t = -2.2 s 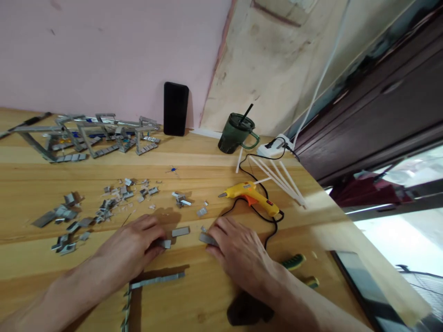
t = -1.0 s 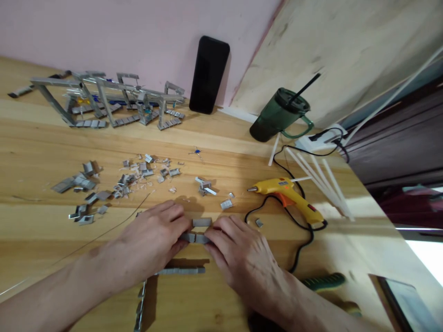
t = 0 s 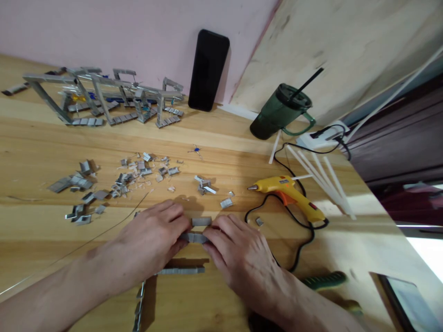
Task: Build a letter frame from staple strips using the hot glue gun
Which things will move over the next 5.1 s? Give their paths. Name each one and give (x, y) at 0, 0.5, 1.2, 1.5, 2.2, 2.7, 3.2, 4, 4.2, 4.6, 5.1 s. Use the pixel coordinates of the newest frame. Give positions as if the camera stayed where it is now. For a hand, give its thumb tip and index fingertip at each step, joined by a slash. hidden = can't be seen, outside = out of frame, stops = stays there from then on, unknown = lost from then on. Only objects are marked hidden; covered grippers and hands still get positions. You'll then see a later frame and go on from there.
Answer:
long staple strip: (201, 238) (201, 238) (209, 239) (209, 239) (209, 239) (209, 239) (209, 239) (209, 239) (216, 239) (237, 236) (227, 253)
short staple strip: (189, 237) (189, 237) (182, 221) (183, 221) (183, 222) (183, 222) (183, 222) (186, 222) (181, 223) (185, 223) (184, 222)
left hand: (184, 233)/(184, 236) (182, 233)/(183, 237) (178, 220)/(176, 222) (179, 220)/(177, 222) (181, 221)/(178, 223) (180, 221)/(179, 221) (180, 220)/(179, 222) (182, 214)/(177, 221) (181, 206)/(176, 219) (183, 207)/(180, 214) (191, 222)/(189, 215)
right hand: (209, 240)/(204, 242) (210, 239)/(204, 242) (213, 224)/(216, 227) (212, 225)/(209, 229) (210, 224)/(207, 227) (209, 225)/(208, 229) (205, 223)/(206, 230) (225, 227)/(224, 229) (225, 242)/(224, 242) (247, 239)/(245, 241) (242, 251)/(237, 257)

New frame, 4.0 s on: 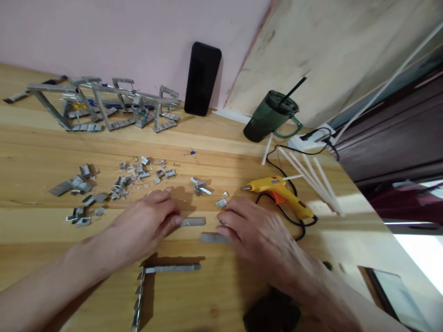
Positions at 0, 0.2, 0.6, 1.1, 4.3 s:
long staple strip: (213, 238) (212, 238) (232, 234) (222, 250) (219, 245)
left hand: (179, 214)/(175, 221) (178, 207)/(174, 219) (181, 208)/(178, 214) (188, 222)/(186, 215) unknown
right hand: (220, 225)/(220, 227) (221, 241)/(220, 241) (242, 238)/(240, 239) (237, 249)/(232, 255) (232, 246)/(225, 249)

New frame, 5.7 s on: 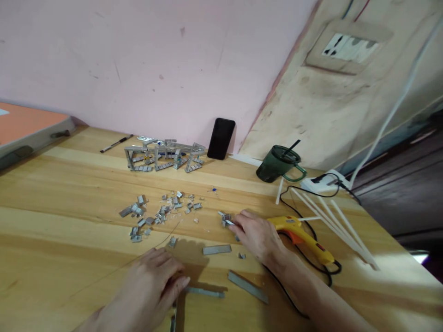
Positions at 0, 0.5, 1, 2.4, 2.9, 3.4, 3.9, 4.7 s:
pile of loose staple pieces: (159, 211) (159, 211) (159, 211) (159, 211) (159, 211) (159, 211) (159, 211) (169, 208)
left hand: (183, 273)/(183, 284) (160, 242)/(160, 240) (151, 234)/(151, 241) (175, 258)/(192, 261) unknown
right hand: (232, 225)/(232, 228) (238, 221)/(236, 224) (240, 227)/(241, 226) (280, 293)/(268, 281) outside outside/(243, 314) outside/(242, 321) outside/(246, 327)

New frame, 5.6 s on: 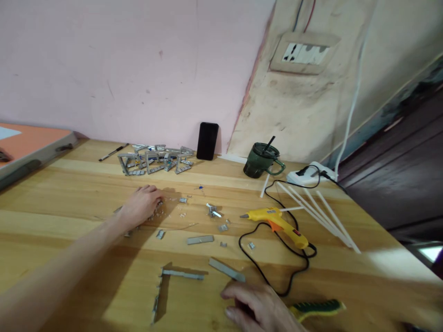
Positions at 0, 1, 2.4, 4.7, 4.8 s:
pile of loose staple pieces: (152, 208) (144, 204) (138, 202) stops
left hand: (159, 198)/(164, 201) (184, 208)/(183, 205) (169, 201)/(170, 202) (136, 230)/(141, 232) (143, 233)/(147, 235)

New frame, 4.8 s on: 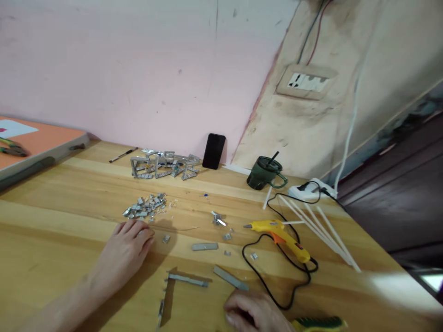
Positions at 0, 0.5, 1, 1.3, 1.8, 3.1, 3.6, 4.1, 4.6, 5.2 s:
long staple strip: (230, 278) (227, 276) (222, 280) (226, 276) (219, 264) (216, 267) stops
medium staple strip: (206, 246) (206, 246) (206, 246) (206, 246) (206, 246) (206, 246) (206, 246) (200, 247) (207, 239) (223, 286)
left hand: (151, 236)/(153, 238) (160, 256)/(171, 252) (166, 262)/(171, 260) (168, 265)/(173, 262) (171, 269)/(171, 267) (164, 258)/(168, 250) (162, 254)/(167, 248) (162, 253)/(165, 247) (164, 252)/(166, 248) (189, 282)/(186, 279)
right hand: (232, 316)/(227, 321) (231, 284)/(239, 303) (212, 277)/(210, 284) (227, 263)/(232, 278) (226, 271)/(224, 269) (224, 227)/(226, 224) (227, 225)/(228, 225) (205, 248)/(206, 249) (212, 242)/(212, 243) (234, 291)/(232, 295)

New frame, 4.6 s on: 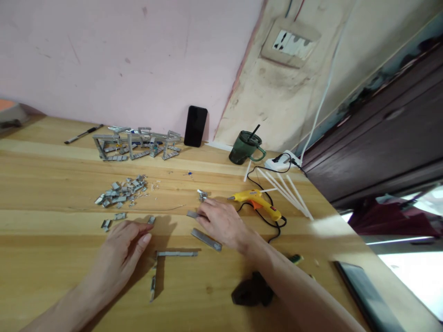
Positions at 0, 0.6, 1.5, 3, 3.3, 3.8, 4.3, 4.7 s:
medium staple strip: (194, 215) (212, 252) (209, 257) (204, 258) (199, 259) (178, 268) (176, 247) (170, 242)
L-shaped staple frame piece: (170, 254) (178, 253) (152, 266) (146, 269) (155, 267) (150, 267) (149, 282) (148, 283)
left hand: (150, 235)/(152, 230) (179, 256)/(176, 253) (163, 250)/(168, 250) (145, 261)/(151, 260) (150, 258)/(152, 267) (138, 262)/(146, 258) (141, 261)/(143, 265) (143, 258)/(142, 265)
right hand: (199, 216)/(199, 218) (221, 255)/(220, 258) (217, 261)/(216, 263) (212, 263)/(209, 262) (208, 262)/(206, 264) (177, 273)/(181, 266) (184, 253)/(183, 250) (176, 253)/(177, 248)

